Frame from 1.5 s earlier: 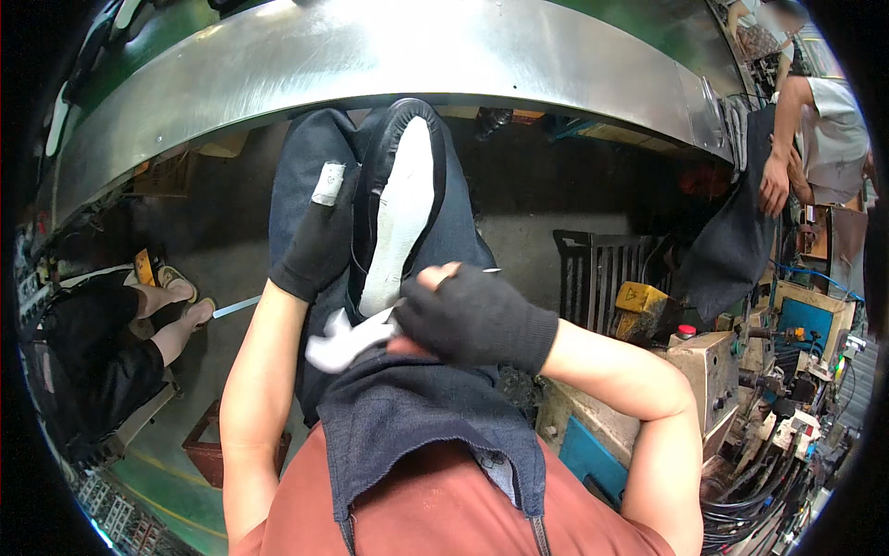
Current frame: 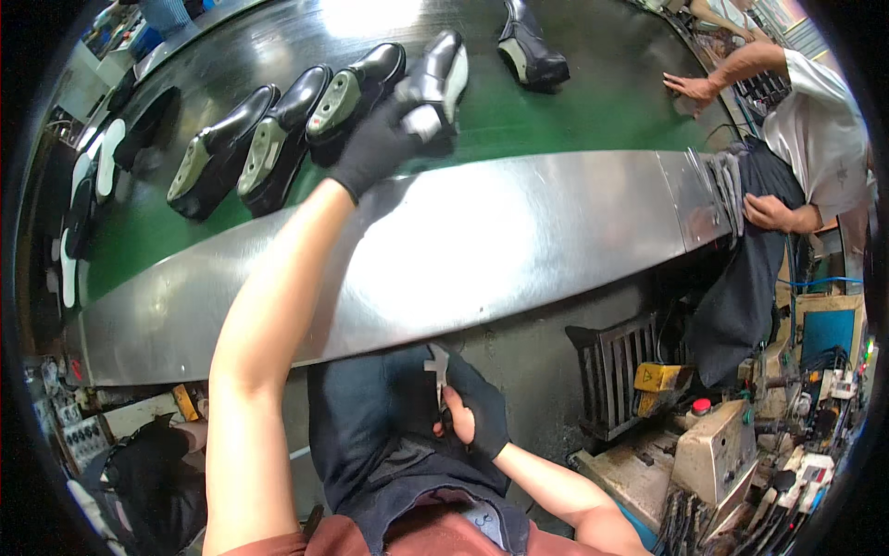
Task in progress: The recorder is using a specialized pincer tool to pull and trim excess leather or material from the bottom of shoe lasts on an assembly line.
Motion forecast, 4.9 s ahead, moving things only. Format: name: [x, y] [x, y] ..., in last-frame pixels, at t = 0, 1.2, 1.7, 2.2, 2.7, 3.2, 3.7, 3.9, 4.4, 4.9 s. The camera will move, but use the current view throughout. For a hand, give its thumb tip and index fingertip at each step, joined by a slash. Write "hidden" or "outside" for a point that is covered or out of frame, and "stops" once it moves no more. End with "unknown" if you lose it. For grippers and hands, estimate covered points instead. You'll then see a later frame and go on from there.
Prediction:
metal lasting pincers: [440, 382] [449, 390] [449, 465] [400, 472] hidden hidden hidden hidden hidden [410, 443]
black leather shoe on last: [438, 83] [472, 55] [472, 55] [472, 55] hidden hidden hidden hidden hidden hidden
black leather shoe on last: [354, 95] [361, 161] [381, 505] [378, 500] [383, 544] [377, 549] [375, 539] [372, 543] [385, 544] [384, 442]
left hand: [439, 148]/[435, 126] [322, 232]/[324, 196] [362, 462]/[363, 444] [312, 457]/[368, 429] [357, 521]/[357, 491] [400, 541]/[395, 519] [371, 533]/[384, 494] [330, 550]/[386, 498] [373, 538]/[401, 493] [359, 423]/[370, 388]
right hand: [456, 383]/[442, 399] [457, 394]/[443, 410] [458, 487]/[447, 495] [401, 485]/[402, 496] [443, 538]/[444, 526] [426, 532]/[419, 520] [419, 527]/[402, 511] [446, 552]/[438, 527] [446, 538]/[444, 528] [417, 460]/[416, 470]

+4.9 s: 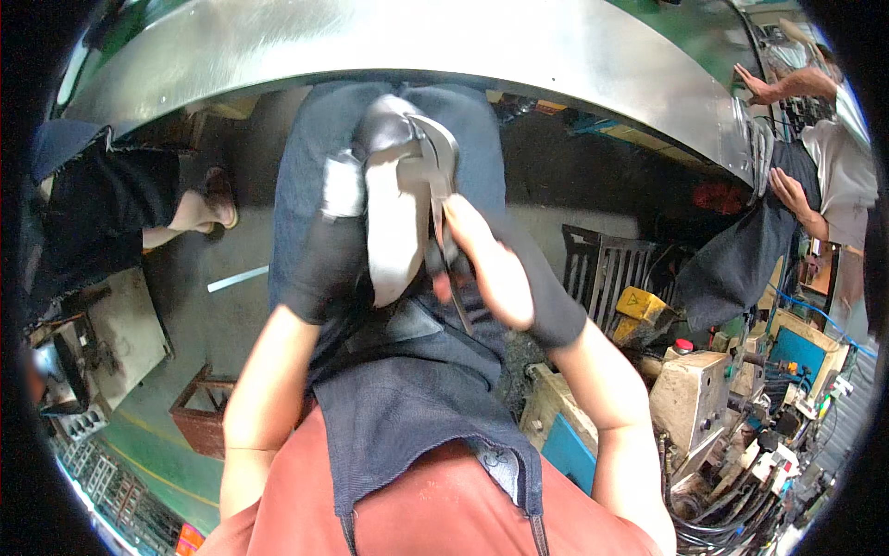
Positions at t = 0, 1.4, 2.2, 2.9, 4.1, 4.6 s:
metal lasting pincers: [439, 195] [410, 279] [443, 244] [465, 259] [429, 227] [366, 335]
black leather shoe on last: [393, 202] [415, 198] [423, 205] [416, 195] [400, 196] [410, 184]
left hand: [372, 160]/[388, 144] [426, 243]/[384, 174] [422, 286]/[385, 231] [416, 271]/[368, 210] [347, 180]/[398, 186] [414, 245]/[379, 177]
right hand: [447, 214]/[427, 253] [438, 306]/[459, 269] [456, 282]/[469, 275] [488, 284]/[501, 292] [447, 231]/[461, 263] [410, 353]/[429, 301]

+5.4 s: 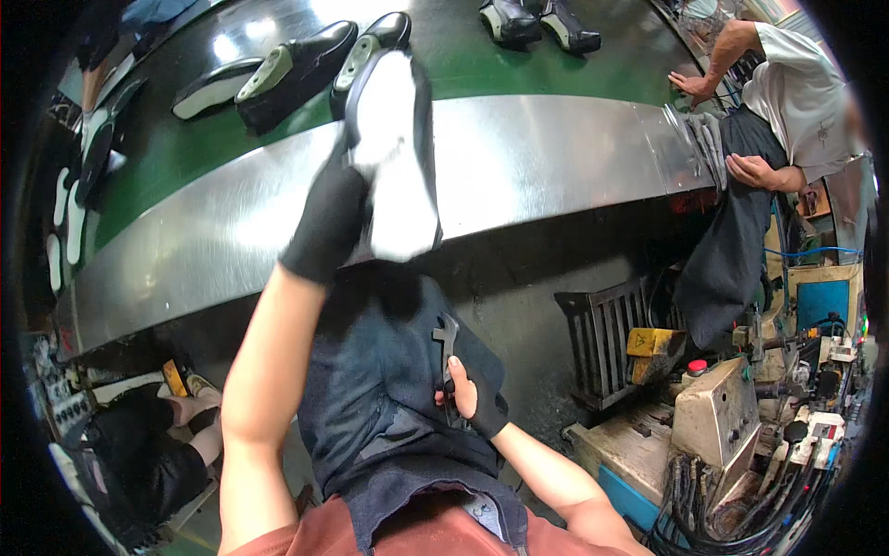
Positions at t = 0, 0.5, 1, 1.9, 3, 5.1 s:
metal lasting pincers: [447, 354] [423, 310] [427, 311] [379, 410] [363, 368] [379, 393]
black leather shoe on last: [393, 156] [467, 8] stops
black leather shoe on last: [368, 50] [382, 40] [371, 52] [352, 434] [352, 404] [346, 383]
left hand: [391, 160]/[390, 134] [362, 63]/[359, 60] [358, 74]/[363, 77] [269, 370]/[338, 350] [296, 322]/[355, 331] [307, 364]/[316, 336]
right hand: [455, 357]/[441, 382] [431, 308]/[418, 337] [437, 314]/[427, 320] [399, 424]/[378, 433] [369, 394]/[376, 400] [386, 421]/[395, 436]

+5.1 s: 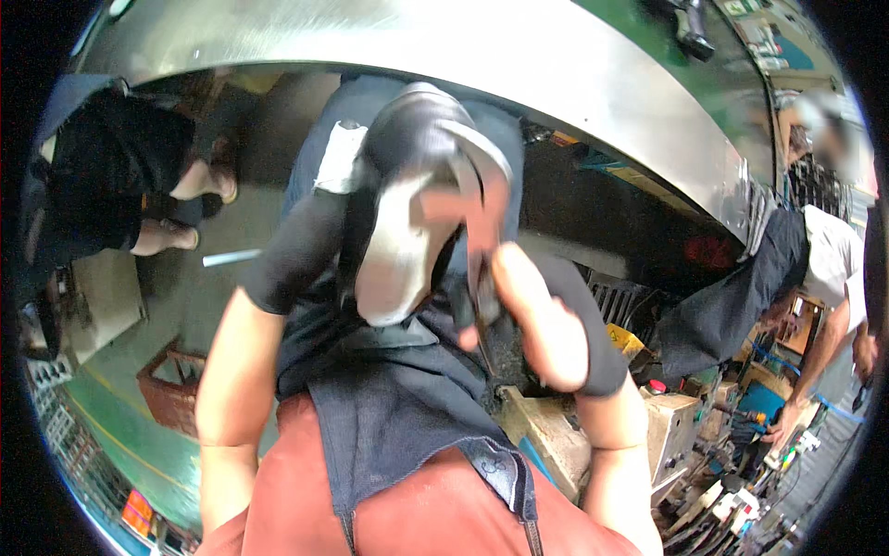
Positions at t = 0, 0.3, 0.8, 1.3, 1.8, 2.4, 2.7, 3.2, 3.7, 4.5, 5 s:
metal lasting pincers: [482, 222] [479, 193] [450, 231] [434, 234] [410, 277] [518, 266] [485, 269] [440, 248] [358, 337] [519, 260] [409, 322]
black leather shoe on last: [406, 206] [414, 216] [422, 209] [418, 209] [425, 199] [341, 220] [434, 211] [427, 186] [424, 173] [446, 198] [444, 193]
left hand: [359, 166]/[382, 144] [408, 225]/[390, 167] [425, 208]/[399, 161] [419, 267]/[380, 207] [407, 276]/[393, 247] [343, 214]/[311, 112] [409, 259]/[393, 211] [406, 214]/[422, 194] [416, 214]/[387, 163] [453, 203]/[431, 160] [428, 166]/[461, 178]
right hand: [485, 260]/[458, 292] [496, 194]/[466, 218] [474, 245]/[484, 277] [461, 267]/[475, 271] [446, 304]/[443, 296] [521, 296]/[517, 315] [505, 295]/[501, 307] [463, 266]/[488, 267] [420, 319]/[445, 301] [536, 284]/[553, 280] [446, 331]/[476, 307]

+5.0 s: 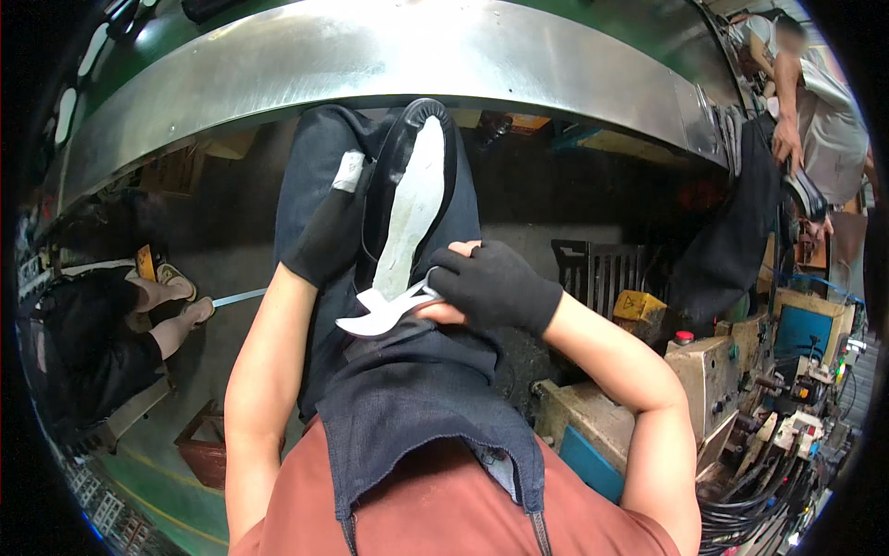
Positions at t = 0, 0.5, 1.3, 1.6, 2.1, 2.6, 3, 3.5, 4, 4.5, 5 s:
metal lasting pincers: [389, 310] [418, 231] [451, 200] [448, 170] [443, 192] [468, 208] [453, 245] [393, 245] [403, 217] [409, 201] [414, 187]
black leather shoe on last: [410, 202] [412, 203] outside outside stops
black leather shoe on last: hidden hidden outside outside outside [331, 93] [359, 248] [368, 224] [374, 212] [377, 329] [384, 317]
left hand: [367, 170]/[405, 176] [401, 267]/[410, 209] outside outside outside [242, 148]/[247, 127] [344, 177]/[349, 157] [324, 146]/[381, 152] [372, 139]/[399, 142] [349, 290]/[346, 250] [332, 278]/[370, 247]
right hand: [422, 309]/[448, 284] [451, 257]/[463, 246] [452, 210]/[437, 230] [457, 168]/[443, 180] [444, 201]/[428, 229] [466, 222]/[453, 247] [470, 269]/[444, 307] [406, 263]/[398, 308] [414, 240]/[392, 278] [432, 401]/[431, 374] [440, 394]/[432, 358]

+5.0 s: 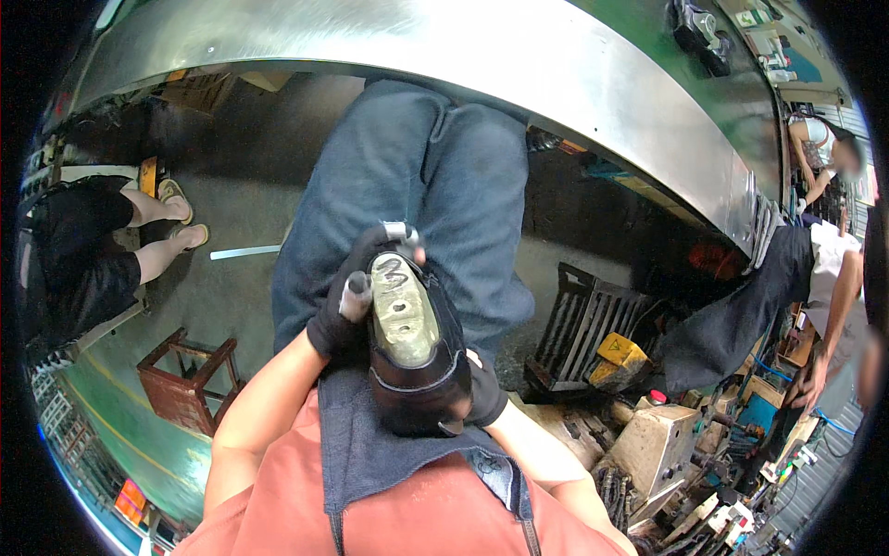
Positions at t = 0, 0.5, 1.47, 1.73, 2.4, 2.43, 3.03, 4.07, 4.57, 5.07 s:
metal lasting pincers: [484, 209] [492, 195] [497, 274] [510, 246] [453, 307] [444, 327] [509, 320] [458, 289] [417, 263] [436, 238]
black leather shoe on last: [414, 341] [440, 214] [478, 229] [444, 220] [460, 216] [461, 220] [425, 253] [458, 200] [431, 204] [462, 211]
left hand: [365, 281]/[406, 247] [416, 216]/[412, 174] [454, 219]/[429, 170] [432, 224]/[403, 169] [425, 284]/[401, 241] [430, 293]/[403, 241] [358, 317]/[347, 231] [411, 251]/[393, 199] [375, 189]/[408, 191] [413, 176]/[457, 190]
right hand: [429, 404]/[431, 367] [507, 207]/[470, 252] [524, 280]/[507, 314] [524, 282]/[563, 286] [468, 344]/[475, 341] [455, 359]/[467, 347] [517, 347]/[525, 345] [479, 304]/[503, 321] [447, 285]/[460, 279] [454, 279]/[474, 274]

